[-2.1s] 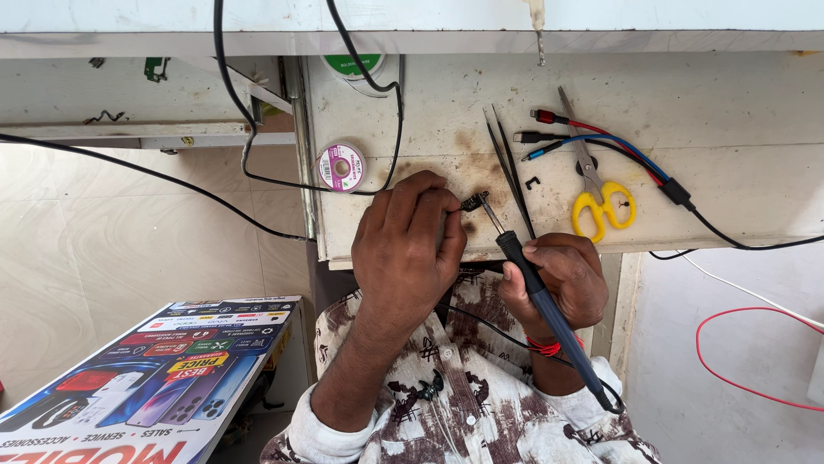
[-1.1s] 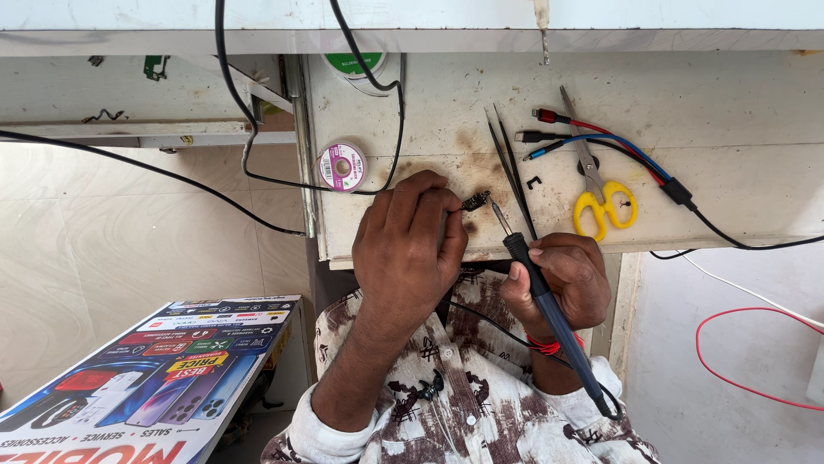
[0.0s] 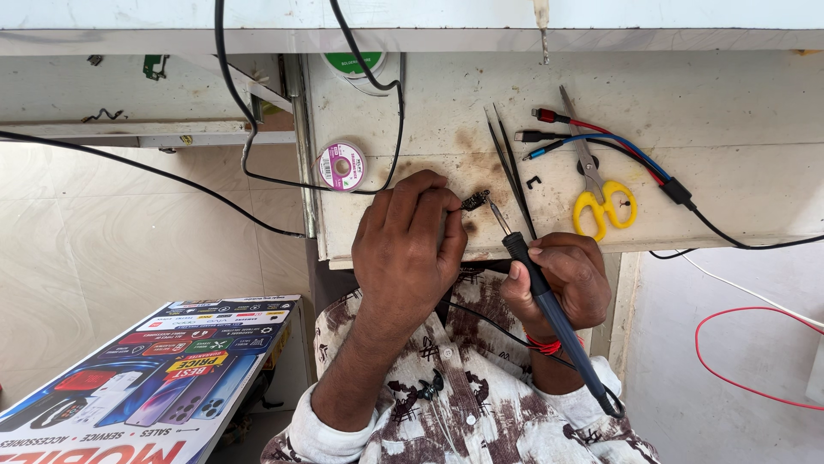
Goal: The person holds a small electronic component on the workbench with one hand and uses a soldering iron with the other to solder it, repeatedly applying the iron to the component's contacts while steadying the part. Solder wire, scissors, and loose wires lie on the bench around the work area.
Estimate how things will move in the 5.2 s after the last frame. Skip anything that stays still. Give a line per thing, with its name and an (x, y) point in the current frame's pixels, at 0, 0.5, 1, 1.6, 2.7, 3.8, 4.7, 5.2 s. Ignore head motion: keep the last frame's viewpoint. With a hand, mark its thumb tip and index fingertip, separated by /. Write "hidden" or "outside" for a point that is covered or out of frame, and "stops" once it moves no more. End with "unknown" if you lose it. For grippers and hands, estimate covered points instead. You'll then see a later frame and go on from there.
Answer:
blue-handled soldering iron: (545, 300) (546, 301) (546, 300) (546, 299) (547, 300) (525, 324) (562, 324) (527, 288)
small black circuit board: (475, 201) (475, 201) (474, 200) (475, 200) (474, 199) (474, 200) (459, 186) (458, 188)
left hand: (456, 211)/(448, 203) (455, 212)/(448, 205) (455, 211)/(449, 204) (456, 211)/(450, 204) (456, 210)/(447, 203) (453, 210)/(447, 205) (444, 202)/(440, 188) (436, 206)/(431, 181)
right hand: (514, 254)/(541, 253) (514, 255)/(541, 252) (514, 255)/(541, 252) (514, 254)/(539, 251) (518, 253)/(541, 251) (500, 295)/(529, 294) (529, 296)/(562, 271) (499, 250)/(525, 233)

